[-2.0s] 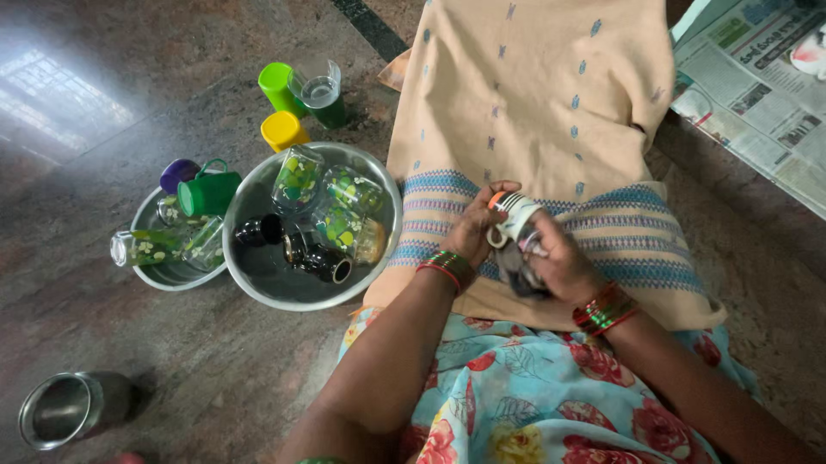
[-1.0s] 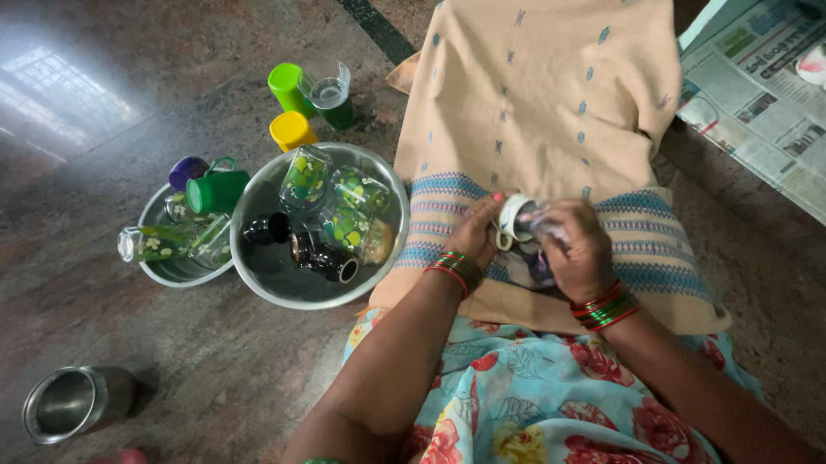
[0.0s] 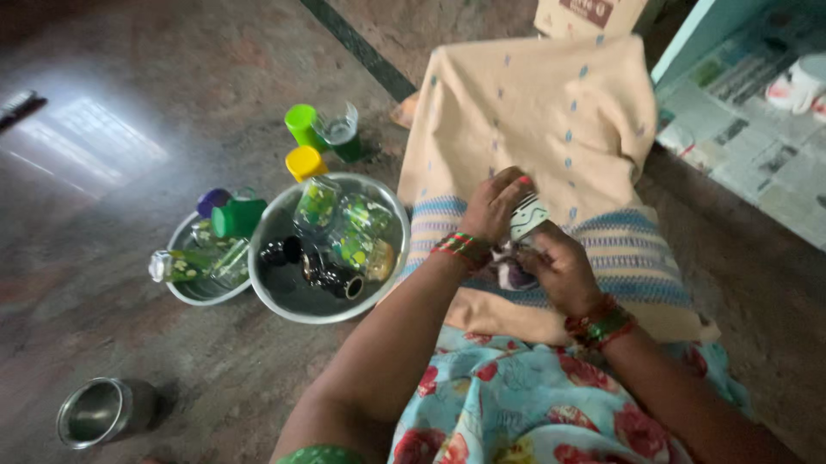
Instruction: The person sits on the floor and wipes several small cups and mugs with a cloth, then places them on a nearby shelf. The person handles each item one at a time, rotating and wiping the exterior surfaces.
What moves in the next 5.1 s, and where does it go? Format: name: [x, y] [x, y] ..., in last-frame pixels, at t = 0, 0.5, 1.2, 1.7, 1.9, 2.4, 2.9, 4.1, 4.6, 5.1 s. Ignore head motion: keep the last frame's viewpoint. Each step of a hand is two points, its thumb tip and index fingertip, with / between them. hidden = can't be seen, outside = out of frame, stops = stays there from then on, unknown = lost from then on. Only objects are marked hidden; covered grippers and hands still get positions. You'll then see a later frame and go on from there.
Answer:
small white cup with black and orange stripes: [525, 214] [577, 182] [569, 203] [574, 201] [572, 200] [581, 207] [504, 195] [703, 178] [729, 135] [738, 100]
pale wiping cloth with dark patches: [515, 267] [556, 261] [600, 205] [596, 244] [584, 252] [581, 272] [559, 263] [604, 233] stops
left hand: [521, 184]/[529, 189] [570, 153]/[594, 147] [559, 182]/[572, 186] [575, 217]/[567, 227] [569, 213]/[566, 216] [580, 219]/[542, 198] [522, 193]/[519, 189] [672, 183]/[673, 173] [713, 152]/[691, 129] [734, 132]/[714, 115]
right hand: [523, 248]/[519, 233] [589, 216]/[581, 197] [590, 236]/[583, 226] [596, 220]/[605, 204] [586, 231]/[591, 212] [587, 235]/[600, 208] [569, 239]/[581, 212] [699, 197]/[732, 159] [727, 142]/[759, 112] [756, 106]/[769, 81]

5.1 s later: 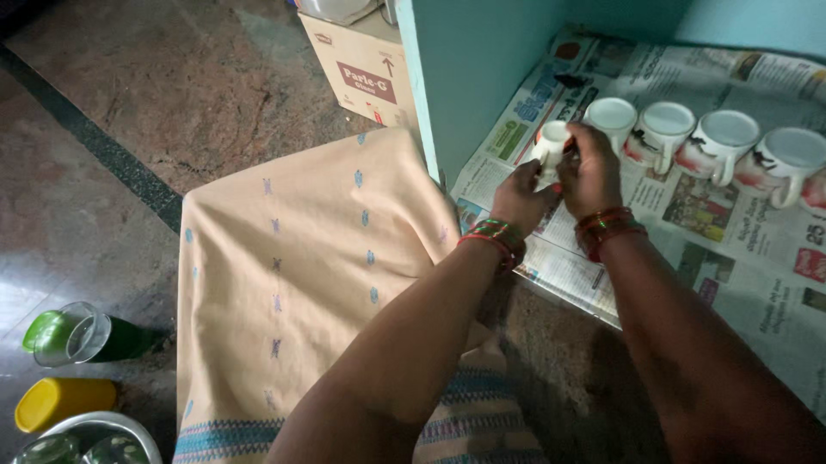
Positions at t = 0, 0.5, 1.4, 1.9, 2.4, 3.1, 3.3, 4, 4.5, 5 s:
small white cup with black and orange stripes: [552, 144] [441, 208] stops
left hand: [559, 188]/[536, 163] [562, 142]/[548, 120] outside/[423, 460] outside outside outside outside outside/[209, 450] [265, 434]/[292, 431] [292, 452]/[305, 431]
right hand: [569, 157]/[570, 127] [585, 147]/[604, 111] [517, 306]/[536, 273] [407, 398]/[406, 364] outside/[339, 432] outside/[302, 450] outside/[298, 446] [338, 429]/[343, 423] [338, 456]/[341, 445] outside

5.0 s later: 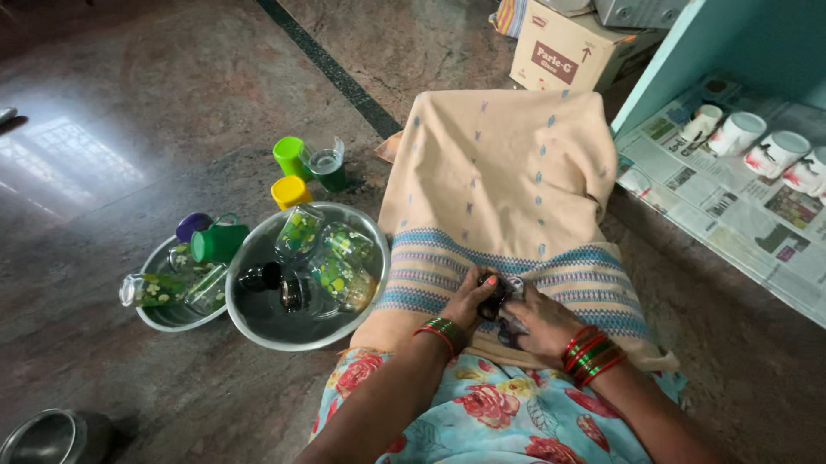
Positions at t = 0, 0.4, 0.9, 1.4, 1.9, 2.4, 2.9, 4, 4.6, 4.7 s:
pale wiping cloth with dark patches: [511, 309] [511, 322] [511, 317] [490, 274] [511, 285] [519, 292] [526, 285] [519, 307] [506, 309] [512, 309]
small glossy black cup: [492, 295] [490, 296] [494, 288] [498, 295] [501, 302] [507, 304] [512, 303] [501, 301] [489, 270] [491, 276]
left hand: [493, 279]/[497, 274] [492, 281]/[494, 272] [498, 290]/[490, 275] [486, 277]/[492, 263] [492, 284]/[495, 281] [508, 307]/[498, 277] [506, 304]/[507, 289] [513, 319]/[507, 280] [489, 277]/[492, 268] [498, 285]/[495, 271]
right hand: [520, 341]/[506, 308] [507, 333]/[499, 313] [500, 308]/[494, 297] [490, 307]/[483, 285] [511, 296]/[506, 272] [513, 290]/[505, 276] [526, 278]/[520, 272] [515, 294]/[515, 283] [504, 294]/[508, 275] [505, 291]/[510, 275]

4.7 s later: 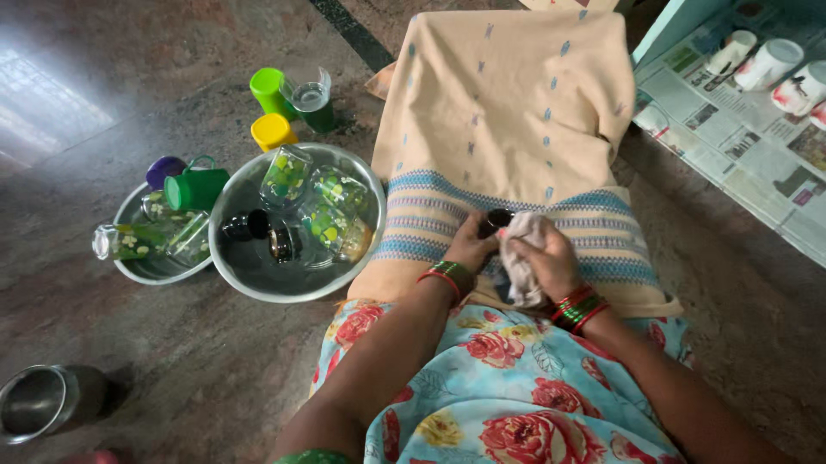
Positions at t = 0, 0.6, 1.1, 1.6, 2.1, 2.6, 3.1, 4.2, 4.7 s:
pale wiping cloth with dark patches: [521, 259] [530, 248] [594, 238] [572, 249] [573, 253] [570, 273] [575, 268] [576, 262] [571, 269]
small glossy black cup: [494, 224] [504, 239] [644, 156] [571, 190] [572, 193] [566, 215] [576, 219] [593, 220] [578, 240]
left hand: [506, 234]/[502, 220] [513, 242]/[506, 226] [654, 151]/[634, 139] [564, 189]/[549, 179] [586, 206]/[561, 176] [580, 235]/[553, 196] [610, 222]/[559, 187] [587, 220]/[583, 178] [567, 237]/[595, 192]
right hand: [515, 240]/[519, 224] [524, 241]/[524, 220] [635, 200]/[633, 172] [593, 216]/[593, 217] [593, 231]/[580, 212] [580, 242]/[578, 213] [603, 219]/[594, 216] [612, 208]/[584, 197] [591, 220]/[576, 203]

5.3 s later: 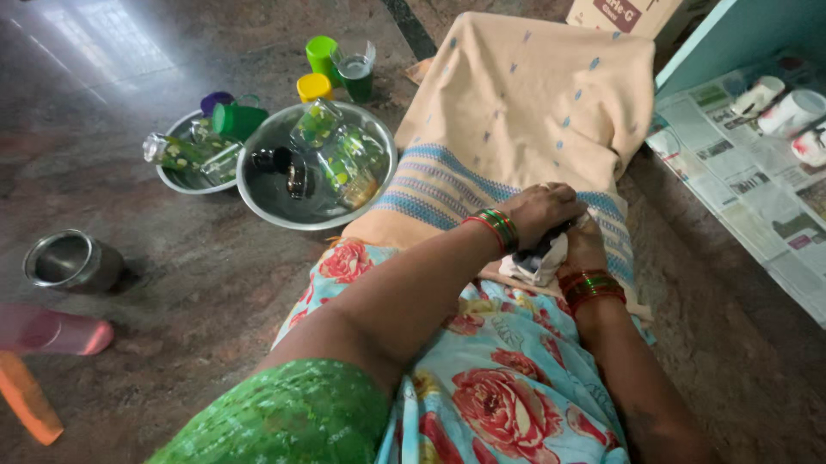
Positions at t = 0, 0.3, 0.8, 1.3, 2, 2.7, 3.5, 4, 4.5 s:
pale wiping cloth with dark patches: [536, 259] [540, 258] [566, 249] [562, 246] [545, 258] [567, 232] [556, 246] [550, 253] [564, 233]
small glossy black cup: [555, 232] [568, 225] [575, 215] [570, 204] [553, 222] [530, 203] [557, 192] [549, 212] [531, 202]
left hand: [557, 224]/[581, 209] [556, 226]/[585, 204] [573, 228]/[592, 183] [574, 235]/[568, 172] [546, 243]/[572, 180] [549, 198]/[537, 184] [558, 212]/[553, 202] [549, 242]/[555, 185] [542, 218]/[531, 189]
right hand: [564, 211]/[556, 201] [568, 208]/[559, 199] [609, 198]/[576, 185] [588, 205]/[586, 197] [560, 211]/[566, 194] [596, 207]/[599, 198] [585, 208]/[566, 199] [557, 222]/[559, 207] [585, 208]/[591, 196]

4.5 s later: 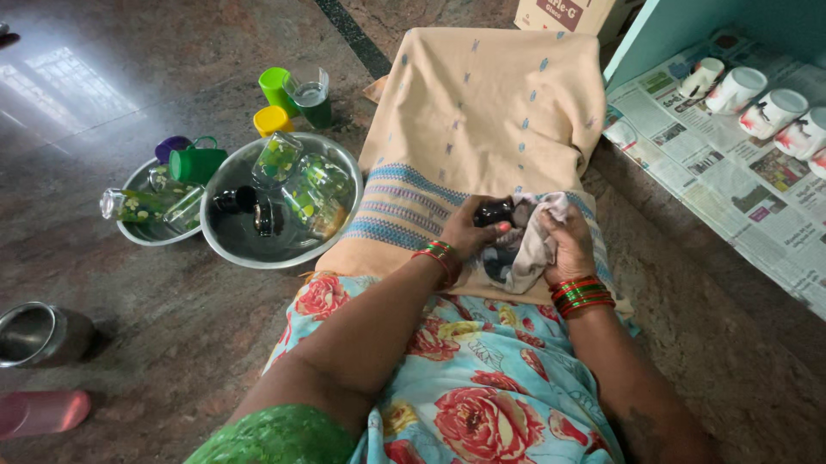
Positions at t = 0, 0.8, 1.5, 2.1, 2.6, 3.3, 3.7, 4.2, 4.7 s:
pale wiping cloth with dark patches: [529, 241] [494, 265] [486, 265] [475, 269] [481, 274] [508, 263] [513, 242] [508, 244] [528, 260]
small glossy black cup: [494, 214] [501, 217] [493, 217] [494, 213] [493, 218] [493, 219] [497, 210] [502, 200] [520, 227]
left hand: [507, 229]/[493, 202] [494, 187]/[495, 196] [482, 186]/[482, 195] [503, 186]/[511, 185] [500, 190]/[501, 190] [500, 244]/[499, 209] [513, 199]/[510, 205] [492, 180]/[490, 190] [523, 200]/[505, 193]
right hand: [544, 215]/[548, 202] [507, 241]/[495, 217] [501, 245]/[486, 224] [497, 244]/[488, 223] [501, 243]/[493, 220] [535, 235]/[533, 220] [514, 226]/[522, 202] [501, 227]/[516, 221] [539, 222]/[543, 213]

